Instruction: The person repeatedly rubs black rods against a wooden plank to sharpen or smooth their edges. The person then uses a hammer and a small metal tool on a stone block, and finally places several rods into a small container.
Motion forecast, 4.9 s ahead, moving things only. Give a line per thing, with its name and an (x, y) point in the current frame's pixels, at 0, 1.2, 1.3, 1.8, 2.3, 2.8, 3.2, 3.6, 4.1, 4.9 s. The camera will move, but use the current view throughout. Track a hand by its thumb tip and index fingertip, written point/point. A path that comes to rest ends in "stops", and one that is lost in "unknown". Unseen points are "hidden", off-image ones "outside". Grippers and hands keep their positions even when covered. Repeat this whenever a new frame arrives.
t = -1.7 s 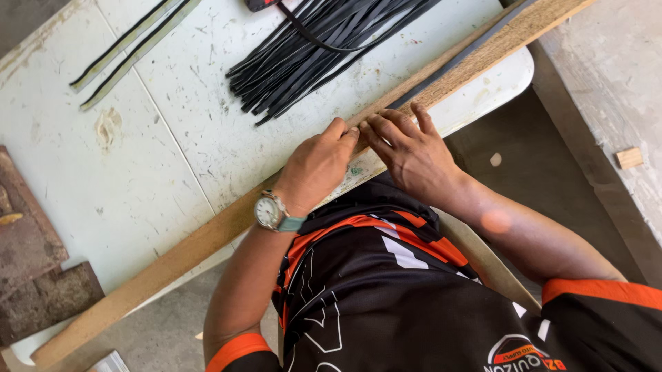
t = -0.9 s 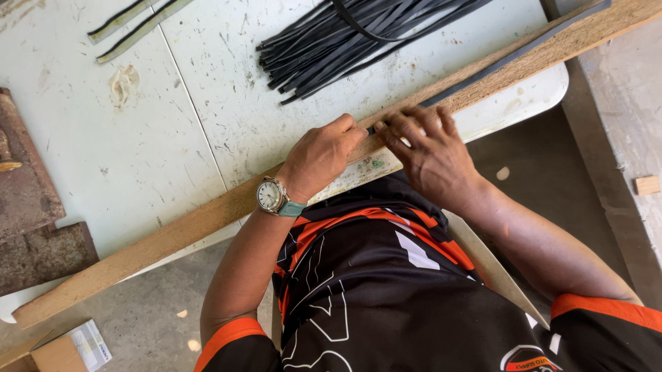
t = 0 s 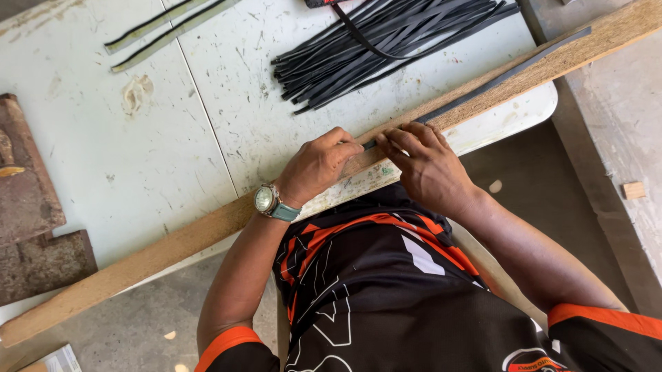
black folded strip: (471, 95) (473, 81) (483, 82) (481, 83) (491, 83) (482, 79) (485, 85) (487, 68) (433, 23) hidden
left hand: (348, 153)/(360, 148) (353, 170)/(347, 140) (358, 178)/(345, 137) (368, 190)/(350, 139) (354, 188)/(356, 138) (350, 194)/(347, 142) (368, 185)/(360, 135) (371, 128)/(367, 122) (333, 70)/(333, 62) (336, 71)/(331, 89)
right hand: (408, 165)/(378, 134) (386, 164)/(364, 130) (385, 173)/(364, 134) (382, 168)/(368, 137) (414, 152)/(409, 112) (527, 79)/(527, 45) (624, 31)/(619, 11) (633, 1)/outside outside (369, 31)/outside

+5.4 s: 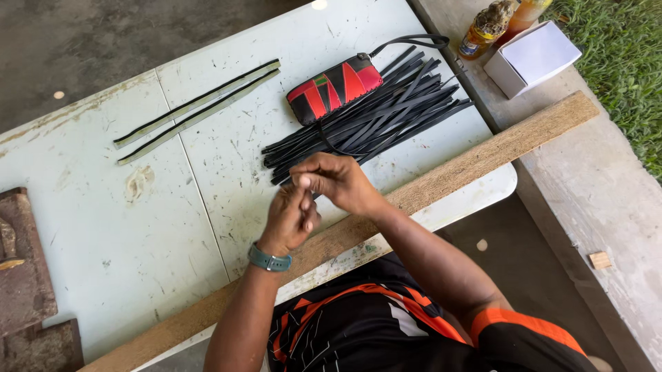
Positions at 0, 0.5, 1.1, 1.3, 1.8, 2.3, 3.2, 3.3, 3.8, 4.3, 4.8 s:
black strip with pale glued side: (199, 116) (199, 116) (199, 116) (199, 116) (199, 116) (199, 116) (199, 116) (203, 129) (236, 137) (286, 238) (341, 236)
curved black strip: (339, 151) (339, 151) (339, 151) (316, 121) hidden hidden hidden hidden hidden hidden hidden
left hand: (296, 178)/(304, 202) (362, 187)/(355, 191) (293, 92)/(288, 94) (270, 140)/(268, 152) (273, 163)/(279, 192) (258, 202)/(259, 223) (250, 94)/(252, 94) (255, 101)/(256, 100) (247, 134)/(232, 115) (229, 249)/(213, 232) (261, 281)/(253, 275)
right hand: (301, 179)/(293, 173) (429, 130)/(409, 144) (344, 159)/(351, 144) (305, 133)/(313, 109) (284, 169)/(285, 160) (293, 129)/(316, 135) (297, 142)/(312, 143) (318, 160)/(336, 162) (327, 172)/(332, 172) (360, 252)/(335, 230) (448, 197)/(439, 188)

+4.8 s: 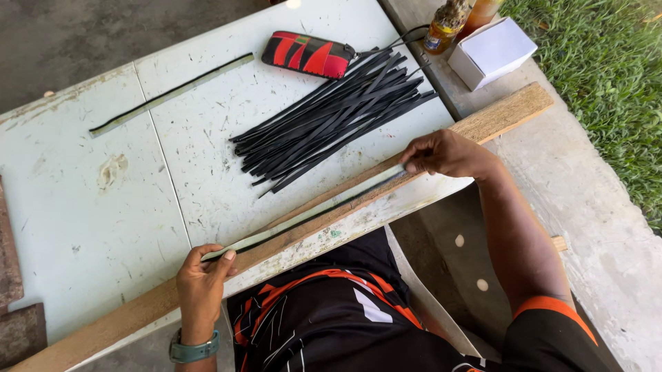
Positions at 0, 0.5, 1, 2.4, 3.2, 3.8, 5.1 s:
black strip with pale glued side: (307, 212) (325, 211) (313, 222) (306, 225) (298, 233) (297, 237) (356, 208)
left hand: (230, 255)/(223, 250) (298, 228)/(292, 212) (404, 184)/(398, 168) (393, 192)/(400, 184) (383, 199)/(388, 189) (381, 202)/(381, 197) (346, 222)/(351, 212)
right hand: (408, 173)/(401, 164) (410, 172)/(408, 163) (423, 169)/(420, 161) (422, 188)/(414, 176) (433, 210)/(409, 174) (421, 210)/(393, 184) (394, 223)/(373, 197)

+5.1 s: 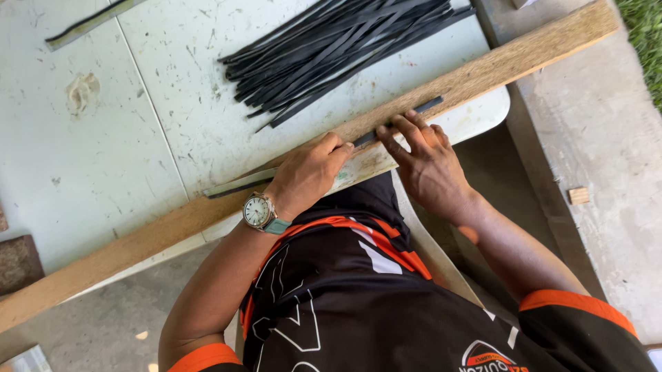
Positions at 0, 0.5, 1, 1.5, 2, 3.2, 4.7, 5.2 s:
black strip with pale glued side: (357, 142) (354, 144) (338, 154) (341, 154) (350, 139) (426, 90) (428, 87) (426, 96)
left hand: (344, 157)/(350, 144) (338, 159)/(342, 151) (316, 172)/(327, 160) (328, 171)/(319, 175) (312, 168)/(322, 152) (376, 115)/(387, 103) (346, 128)/(355, 113) (342, 131)/(348, 122)
right hand: (399, 160)/(378, 129) (392, 165)/(367, 134) (381, 174)/(355, 145) (375, 176)/(342, 147) (437, 133)/(419, 96) (432, 127)/(410, 95) (400, 138)/(380, 103) (393, 144)/(373, 111)

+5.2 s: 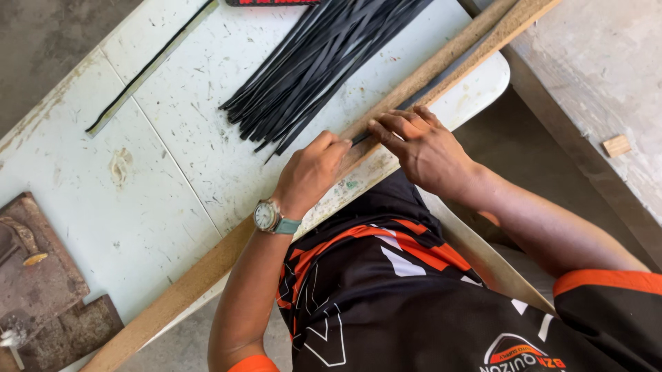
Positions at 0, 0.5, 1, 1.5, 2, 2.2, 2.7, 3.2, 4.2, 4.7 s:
black strip with pale glued side: (419, 95) (413, 93) (416, 89) (412, 97) (423, 82) (417, 82) (420, 101) (419, 104) (408, 122) (426, 125)
left hand: (345, 148)/(349, 138) (336, 151)/(342, 142) (335, 154)/(339, 150) (316, 163)/(324, 153) (318, 158)/(323, 146) (310, 163)/(315, 151) (317, 171)/(318, 162) (311, 172)/(316, 167) (316, 167)/(316, 165) (331, 177)/(329, 174)
right hand: (398, 148)/(370, 121) (389, 150)/(361, 126) (376, 158)/(352, 130) (381, 161)/(346, 141) (371, 158)/(338, 135) (414, 134)/(375, 105) (368, 179)/(329, 151) (363, 177)/(325, 161) (418, 112)/(413, 107) (357, 184)/(347, 151)

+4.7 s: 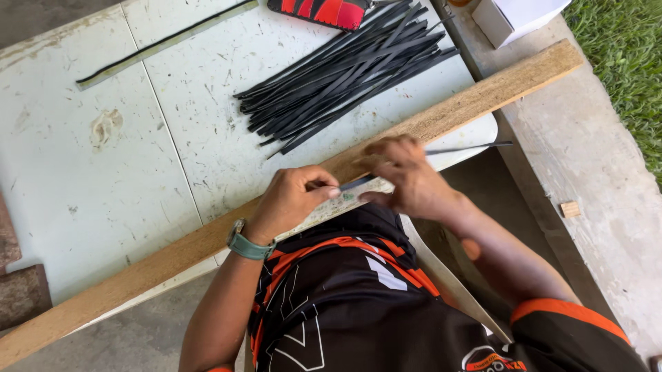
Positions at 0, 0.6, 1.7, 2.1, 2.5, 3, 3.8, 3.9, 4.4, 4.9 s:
black strip with pale glued side: (426, 153) (407, 133) (418, 123) (411, 130) (411, 128) (414, 126) (412, 124) (411, 122) (358, 80) hidden
left hand: (336, 188)/(334, 186) (316, 184)/(303, 183) (320, 173)/(298, 188) (316, 182)/(287, 201) (315, 181)/(285, 200) (310, 178)/(292, 195) (324, 188)/(319, 178) (319, 184)/(313, 183) (257, 124)/(266, 113) (185, 12)/outside
right hand: (360, 197)/(356, 165) (475, 100)/(463, 86) (342, 206)/(323, 173) (395, 178)/(366, 150) (468, 142)/(440, 104) (520, 107)/(509, 64) (514, 95)/(509, 75) (514, 90)/(510, 77) (484, 47)/(474, 24) (401, 84)/(413, 84)

